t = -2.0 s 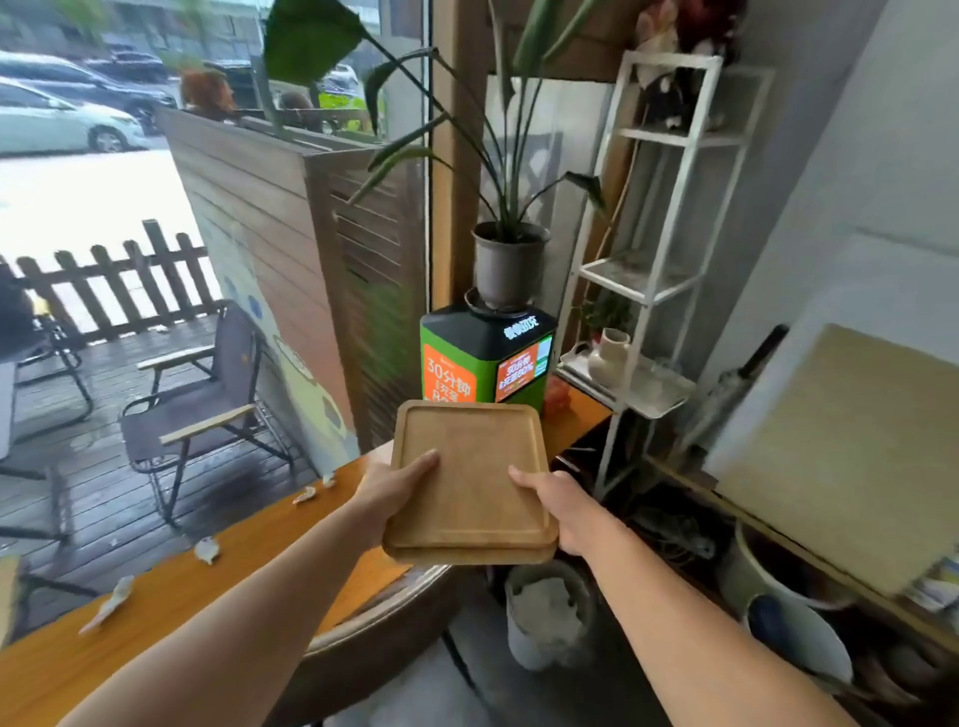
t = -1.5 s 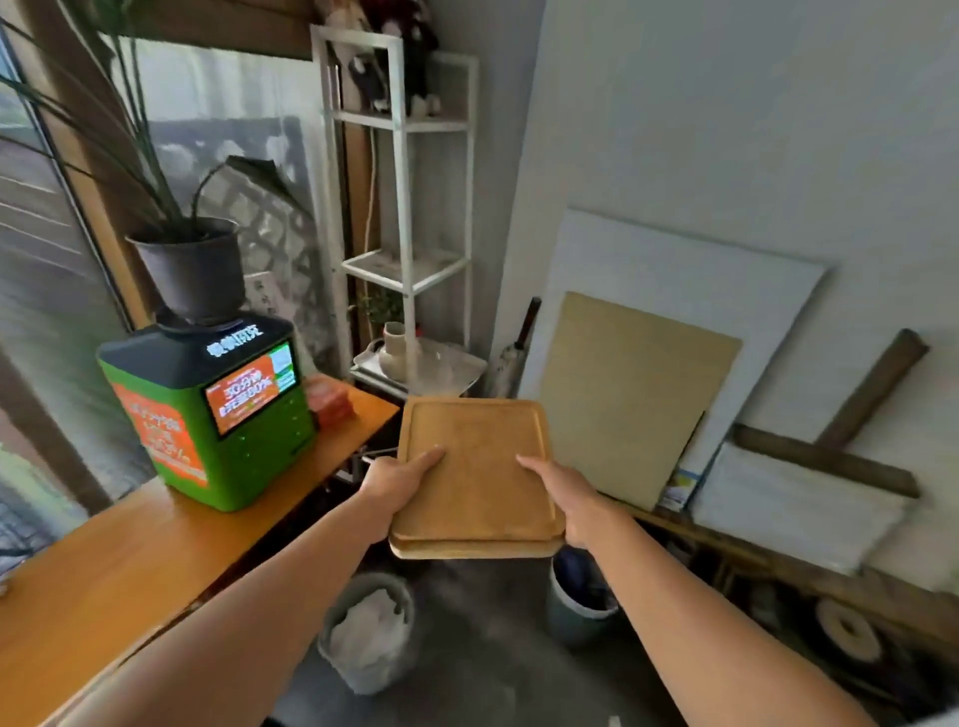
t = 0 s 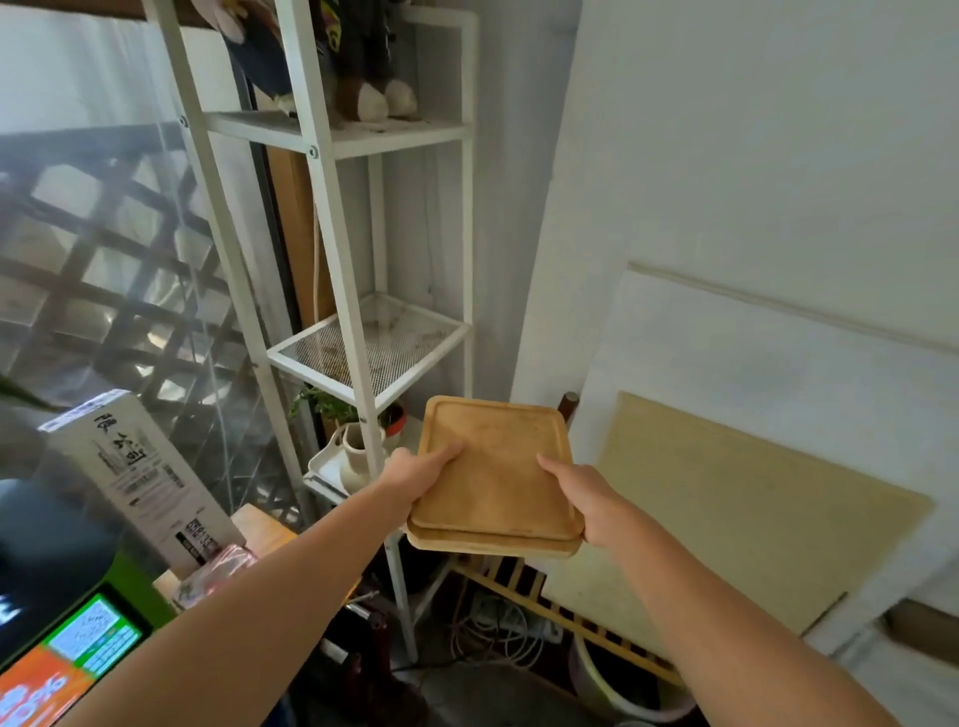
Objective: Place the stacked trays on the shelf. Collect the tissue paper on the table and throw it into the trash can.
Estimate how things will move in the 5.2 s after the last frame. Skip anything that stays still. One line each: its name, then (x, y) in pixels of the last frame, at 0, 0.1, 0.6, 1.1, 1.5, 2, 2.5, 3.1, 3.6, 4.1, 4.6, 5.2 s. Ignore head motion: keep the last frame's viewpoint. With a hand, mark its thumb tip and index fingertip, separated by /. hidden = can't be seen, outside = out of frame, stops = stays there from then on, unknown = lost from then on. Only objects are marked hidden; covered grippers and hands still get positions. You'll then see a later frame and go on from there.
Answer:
stack of wooden trays: (494, 474) (495, 444) (451, 350) (402, 340) (382, 334) (382, 336) (383, 335) (380, 331) (380, 331) (380, 331) hidden hidden
left hand: (466, 437)/(436, 456) (467, 410)/(438, 430) (425, 327)/(408, 359) (374, 327)/(358, 361) (353, 340)/(343, 354) (354, 343)/(339, 355) (365, 347)/(350, 353) (417, 394)/(395, 396) outside outside outside outside
right hand: (535, 453)/(543, 475) (532, 422)/(541, 445) (477, 320)/(487, 335) (415, 304)/(423, 319) (396, 305)/(403, 319) (399, 314)/(402, 318) (411, 314)/(415, 315) (447, 353)/(449, 362) outside outside outside outside

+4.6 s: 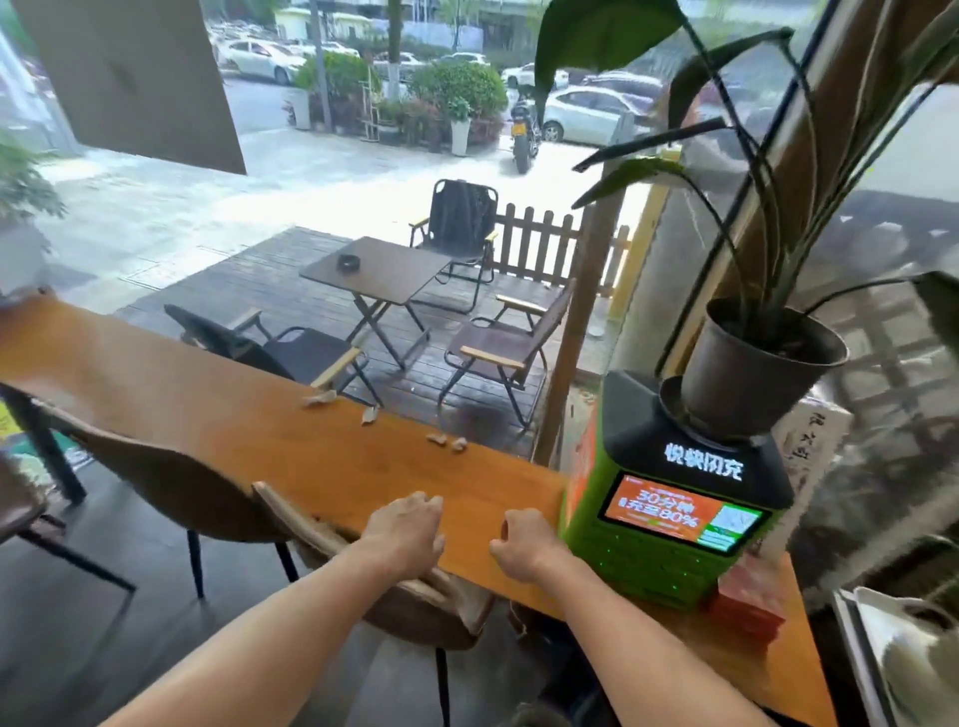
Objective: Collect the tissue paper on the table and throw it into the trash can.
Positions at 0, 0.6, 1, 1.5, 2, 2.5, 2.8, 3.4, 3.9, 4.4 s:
long twisted white tissue: (319, 400) (319, 400) (319, 400) (319, 400) (319, 400) (319, 400) (319, 400) (330, 399) (324, 421) hidden
left hand: (445, 528)/(434, 518) (416, 453)/(409, 449) (423, 427)/(420, 428) (437, 427)/(437, 420) (439, 441)/(439, 441) (398, 438)/(404, 439) (354, 411)/(354, 412) (336, 393)/(327, 386) (328, 407)/(317, 426) (368, 424)/(369, 427)
right hand: (492, 539)/(502, 538) (469, 457)/(476, 459) (465, 434)/(471, 438) (456, 430)/(465, 423) (450, 447)/(450, 446) (432, 443)/(421, 440) (386, 413)/(387, 414) (361, 415)/(371, 406) (371, 420)/(369, 428) (405, 425)/(402, 434)

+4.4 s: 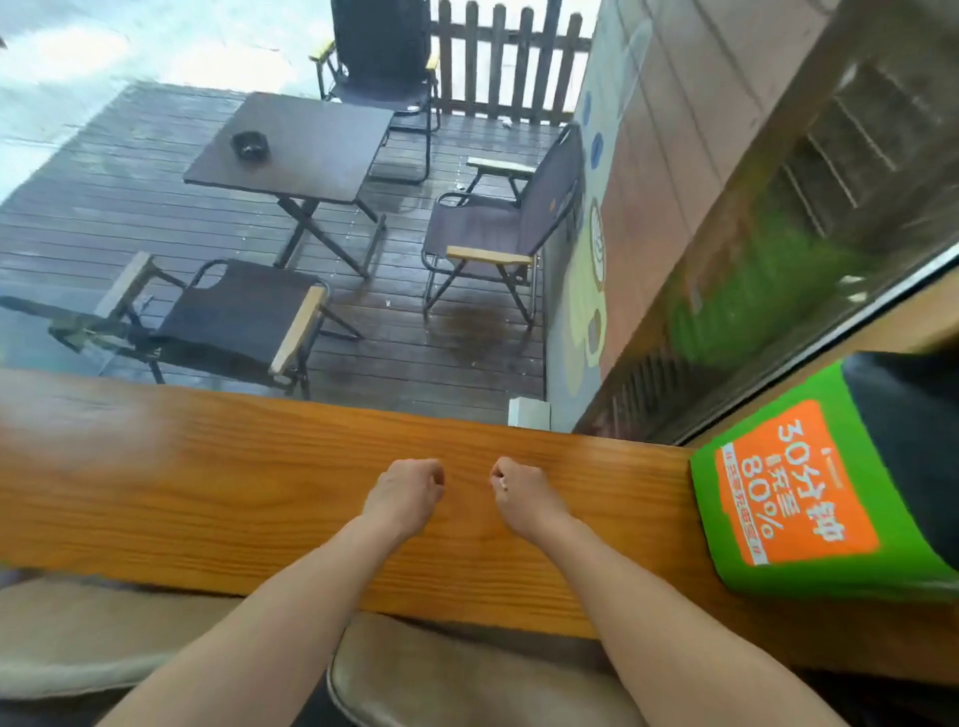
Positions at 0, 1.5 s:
left hand: (439, 482)/(440, 485) outside
right hand: (497, 473)/(492, 482) outside

